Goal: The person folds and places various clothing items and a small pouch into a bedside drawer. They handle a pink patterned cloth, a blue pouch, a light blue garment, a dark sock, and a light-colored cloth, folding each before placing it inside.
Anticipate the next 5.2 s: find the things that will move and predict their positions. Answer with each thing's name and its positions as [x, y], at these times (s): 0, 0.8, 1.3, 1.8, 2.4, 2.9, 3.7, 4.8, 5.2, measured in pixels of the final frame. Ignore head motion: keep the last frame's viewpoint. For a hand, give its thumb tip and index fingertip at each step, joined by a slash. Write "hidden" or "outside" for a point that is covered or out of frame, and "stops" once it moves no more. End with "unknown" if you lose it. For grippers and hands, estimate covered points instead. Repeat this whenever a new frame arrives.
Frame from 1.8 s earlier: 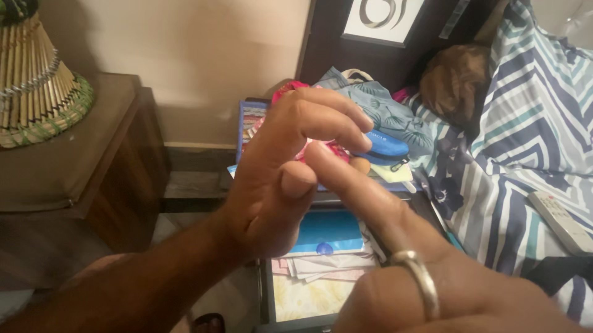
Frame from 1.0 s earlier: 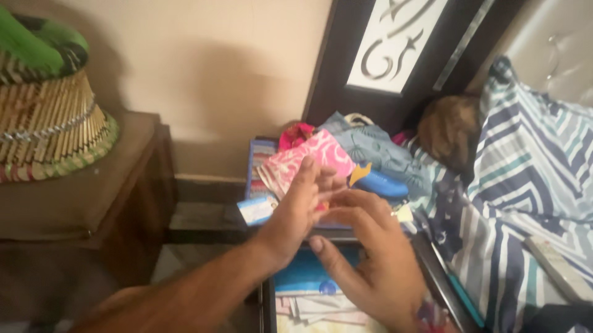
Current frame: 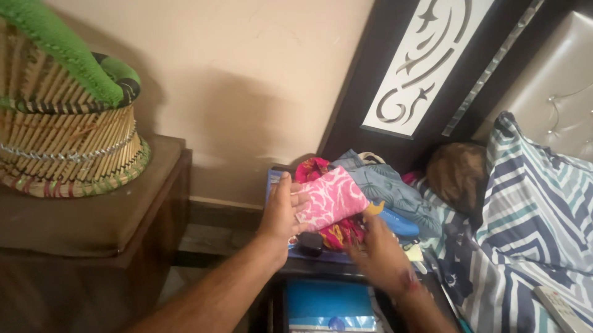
pink and white patterned cloth: [329, 199] [332, 173] [387, 186] [394, 309] [375, 281] outside [334, 321] [330, 313] [330, 314]
left hand: [286, 176]/[299, 185] [284, 175]/[297, 185] [336, 204]/[321, 181] [365, 274]/[367, 238] [334, 235]/[340, 233] outside [298, 302]/[288, 289] outside/[309, 283] outside/[307, 315]
right hand: [347, 244]/[365, 212] [359, 180]/[373, 179] [418, 157]/[423, 155] [389, 267]/[378, 259] [430, 257]/[418, 252] [403, 313]/[394, 315] [360, 300]/[375, 298] outside/[343, 281] outside/[349, 293]

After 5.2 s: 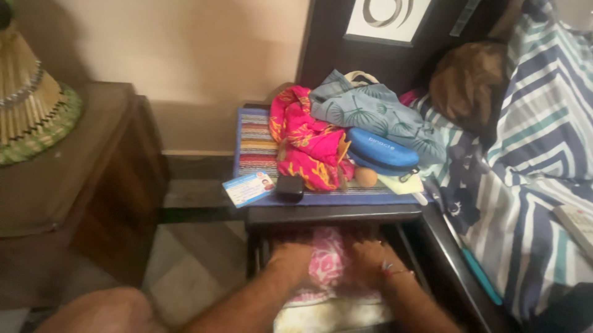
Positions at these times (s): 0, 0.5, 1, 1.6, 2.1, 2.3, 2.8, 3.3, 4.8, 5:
pink and white patterned cloth: [324, 264] [314, 291] stops
blue and white ID card: [248, 188] [248, 188] [257, 190] [274, 168] [312, 201] [319, 217] [363, 248] [386, 308] hidden hidden
small black case: [290, 188] [290, 188] [290, 188] [325, 186] [390, 216] [381, 245] hidden hidden outside outside
left hand: [319, 293]/[302, 263] [315, 288]/[332, 258] [237, 208]/[246, 154] [262, 178]/[272, 158] [300, 214]/[313, 198] [310, 228]/[326, 207] [316, 254]/[326, 210] [310, 269]/[321, 239] [296, 271]/[310, 239] [291, 269]/[304, 236]
right hand: [336, 280]/[345, 236] [335, 255]/[338, 244] [293, 215]/[293, 181] [319, 192]/[328, 167] [390, 184]/[381, 197] [365, 216]/[354, 206] [381, 238]/[373, 236] [379, 290]/[370, 291] [293, 329]/[289, 316] [288, 329]/[292, 321]

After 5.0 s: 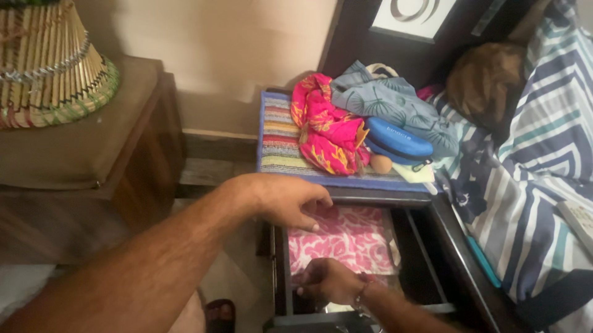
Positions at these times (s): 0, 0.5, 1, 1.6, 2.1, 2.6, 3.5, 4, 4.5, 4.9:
blue zippered glasses case: [398, 141] [398, 141] [398, 141] [388, 134] [424, 131] [362, 268] [362, 294] stops
left hand: [312, 231]/[324, 207] [317, 218]/[326, 189] [362, 153]/[351, 141] [354, 163]/[353, 142] [350, 184]/[356, 156] [339, 206]/[352, 175] [337, 208]/[352, 170] [340, 207]/[354, 171] [338, 218]/[355, 189] [333, 219]/[351, 191]
right hand: [301, 292]/[304, 286] [326, 249]/[326, 244] [372, 165]/[400, 139] [386, 154]/[403, 134] [424, 160]/[439, 124] [390, 292]/[368, 248] [383, 187]/[385, 164] [390, 173]/[399, 167] [401, 269]/[406, 270] [405, 290]/[404, 284]

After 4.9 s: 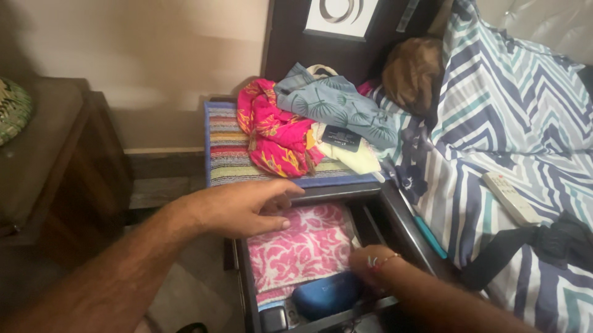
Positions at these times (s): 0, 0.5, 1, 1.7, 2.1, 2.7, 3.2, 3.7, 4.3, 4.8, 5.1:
roll of tape: hidden outside [578, 209] [502, 166] [336, 224] [332, 216] hidden hidden [336, 212] stops
light blue leaf-print cloth bag: [334, 102] [334, 102] [334, 102] [334, 102] [334, 102] [334, 102] [334, 102] [334, 102] [321, 95] [332, 84] [353, 52]
left hand: [284, 226]/[299, 195] [316, 224]/[322, 190] [404, 211]/[402, 185] [369, 200]/[369, 168] [315, 176]/[319, 144] [296, 164]/[303, 143] [278, 142]/[282, 130] [307, 169]/[299, 171] [290, 158]/[269, 121] [282, 153]/[266, 111] [287, 158]/[273, 125]
right hand: [370, 279]/[368, 274] [346, 233]/[342, 222] [582, 187]/outside [488, 179]/[484, 171] [335, 237]/[328, 227] [342, 243]/[341, 225] [336, 223]/[329, 213] [302, 202]/[307, 198] [338, 130]/[353, 105] [365, 84]/[370, 90] [400, 23]/[409, 31]

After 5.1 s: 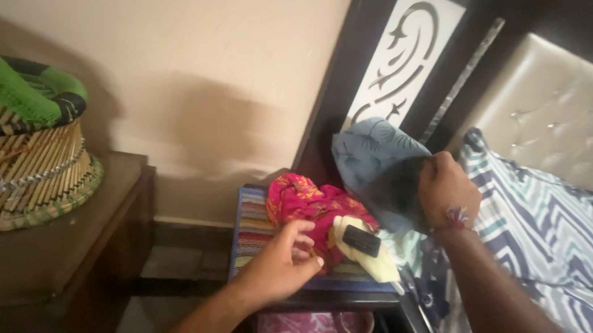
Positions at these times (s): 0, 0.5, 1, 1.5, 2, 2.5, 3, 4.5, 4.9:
light blue leaf-print cloth bag: [385, 174] [379, 254] [323, 276] [361, 294] [374, 319] outside [358, 332] [356, 328] [360, 326]
left hand: [320, 262]/[310, 227] [313, 236]/[288, 200] [278, 200]/[294, 208] [299, 219]/[301, 233] [335, 273]/[336, 245] [307, 296]/[293, 245] [313, 260]/[321, 241] [269, 224]/[251, 208] [317, 241]/[311, 226]
right hand: [427, 161]/[434, 166] [443, 233]/[443, 231] [382, 309]/[370, 259] [421, 303]/[403, 287] [404, 257]/[383, 274] [460, 324]/[435, 293] [444, 268]/[444, 240] [479, 240]/[462, 250] [404, 257]/[415, 242]

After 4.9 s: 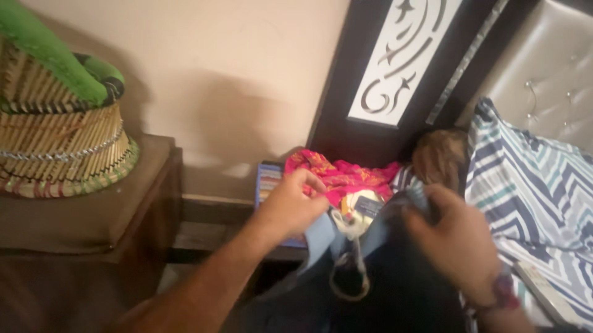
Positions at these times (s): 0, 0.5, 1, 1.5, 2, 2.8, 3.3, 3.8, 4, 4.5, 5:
light blue leaf-print cloth bag: [366, 273] [366, 236] [347, 262] [345, 276] [355, 245] [345, 256] [361, 249] [374, 256] [376, 248] [375, 240] [343, 243]
left hand: [326, 199]/[321, 187] [316, 157]/[319, 151] [354, 177]/[350, 169] [381, 248]/[375, 220] [304, 154]/[294, 163] [308, 214]/[320, 197] [323, 227]/[321, 197] [315, 221]/[318, 190] [316, 182]/[310, 157] [318, 184]/[327, 181] [304, 167]/[309, 166]
right hand: [406, 210]/[417, 198] [427, 182]/[441, 171] [369, 211]/[364, 193] [380, 225]/[372, 206] [398, 238]/[397, 235] [402, 235]/[406, 213] [395, 201]/[391, 193] [397, 223]/[398, 210] [417, 196]/[408, 193] [437, 190]/[428, 190] [412, 204]/[411, 200]

